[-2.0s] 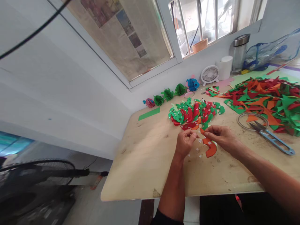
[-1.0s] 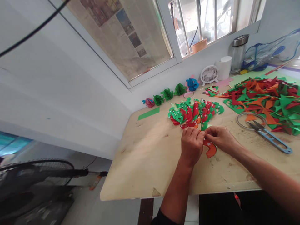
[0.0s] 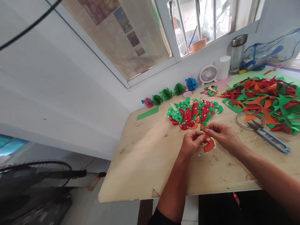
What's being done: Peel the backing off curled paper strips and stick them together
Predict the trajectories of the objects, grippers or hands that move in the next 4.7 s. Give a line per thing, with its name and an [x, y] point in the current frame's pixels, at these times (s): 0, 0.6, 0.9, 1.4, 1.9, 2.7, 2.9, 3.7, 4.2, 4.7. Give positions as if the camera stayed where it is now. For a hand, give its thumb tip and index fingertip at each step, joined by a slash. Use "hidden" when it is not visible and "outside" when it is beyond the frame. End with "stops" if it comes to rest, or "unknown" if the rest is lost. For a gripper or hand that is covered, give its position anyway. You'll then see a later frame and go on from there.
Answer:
stack of curled paper strips with orange layer: [206, 138] [200, 133] [200, 133] [198, 130] [201, 130] [202, 131] [202, 131] [202, 131] [202, 131] [200, 131]
left hand: [208, 135]/[207, 138] [199, 131]/[199, 132] [200, 132]/[201, 133] [198, 131]/[199, 130] [201, 133]/[202, 133] [202, 133]/[203, 133] [202, 133]/[203, 133] [202, 133]/[203, 133] [202, 133]/[203, 133] [199, 131]/[200, 132]
right hand: [202, 130]/[206, 135] [200, 134]/[202, 137] [201, 133]/[204, 137] [203, 134]/[202, 136] [203, 134]/[204, 141] stops

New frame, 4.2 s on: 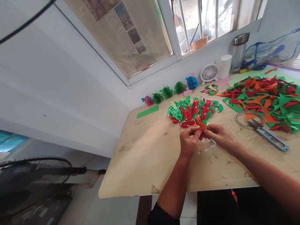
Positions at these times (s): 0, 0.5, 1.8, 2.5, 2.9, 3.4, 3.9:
stack of curled paper strips with orange layer: [202, 129] [200, 129] [198, 128] [198, 129] [199, 130] [212, 117] [216, 115]
left hand: [202, 130]/[203, 131] [199, 129]/[200, 130] [198, 128]/[198, 129] [197, 127]/[197, 129] [198, 129]/[199, 131] [184, 124]/[186, 126] [186, 127]/[188, 128]
right hand: [202, 132]/[202, 139] [204, 133]/[203, 138] [203, 133]/[204, 137] [203, 133]/[205, 137] [200, 133]/[202, 138] [213, 120]/[213, 122] [219, 119]/[217, 120]

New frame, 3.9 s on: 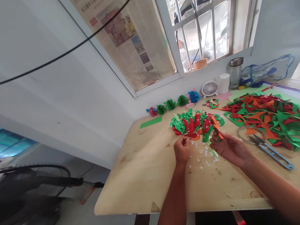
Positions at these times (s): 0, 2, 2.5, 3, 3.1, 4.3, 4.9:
bunch of pale green curled strips: hidden hidden hidden hidden [170, 106] [190, 154] [190, 154]
left hand: [188, 139]/[190, 140] [173, 119]/[172, 118] unknown

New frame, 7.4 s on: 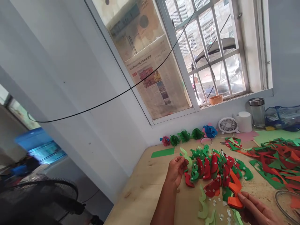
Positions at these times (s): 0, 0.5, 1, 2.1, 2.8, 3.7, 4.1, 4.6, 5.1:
pale green curled strip: [187, 157] [192, 176] [194, 183] [211, 194] [222, 200] [220, 199] stops
left hand: [185, 159]/[183, 160] [190, 177]/[188, 179] [192, 182]/[190, 183] [208, 192]/[208, 192] [217, 197]/[216, 201] [217, 196]/[215, 200] stops

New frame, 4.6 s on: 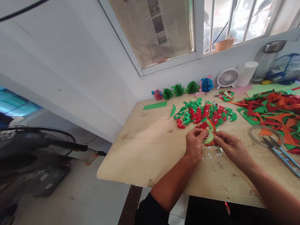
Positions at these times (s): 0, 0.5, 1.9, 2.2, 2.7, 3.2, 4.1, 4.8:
stack of curled paper strips with orange layer: [213, 133] [212, 133] [213, 133] [214, 134] [215, 135] [216, 136] [211, 137] [209, 141]
pale green curled strip: [210, 132] [210, 132] [210, 132] [211, 133] [213, 132] [214, 133] [209, 136] [207, 139]
left hand: [209, 129]/[205, 134] [209, 129]/[205, 134] [207, 131]/[203, 133] [209, 131]/[205, 131] [212, 134]/[210, 128] [214, 136]/[211, 131] [211, 133]/[204, 123] [204, 128]/[202, 125]
right hand: [212, 136]/[213, 144] [212, 136]/[214, 145] [210, 138]/[214, 146] [210, 138]/[212, 143] [214, 136]/[211, 139] [215, 137]/[213, 140] [208, 142]/[213, 147] [207, 143]/[215, 150]

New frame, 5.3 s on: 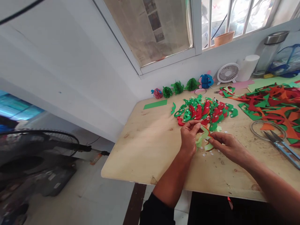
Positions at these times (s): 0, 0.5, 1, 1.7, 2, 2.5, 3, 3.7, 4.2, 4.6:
stack of curled paper strips with orange layer: [209, 137] [209, 136] [216, 131] [216, 133] [212, 131] [213, 131] [213, 132] [213, 132] [212, 132] [210, 132]
pale green curled strip: [206, 136] [207, 135] [215, 128] [215, 129] [212, 127] [213, 126] [213, 127] [213, 128] [211, 128] [210, 131]
left hand: [201, 124]/[200, 123] [201, 122]/[199, 119] [214, 132]/[211, 123] [215, 134]/[214, 127] [213, 131]/[212, 125] [214, 134]/[215, 128] [214, 135]/[215, 129] [214, 135]/[214, 129] [212, 133]/[211, 128] [209, 131]/[208, 128]

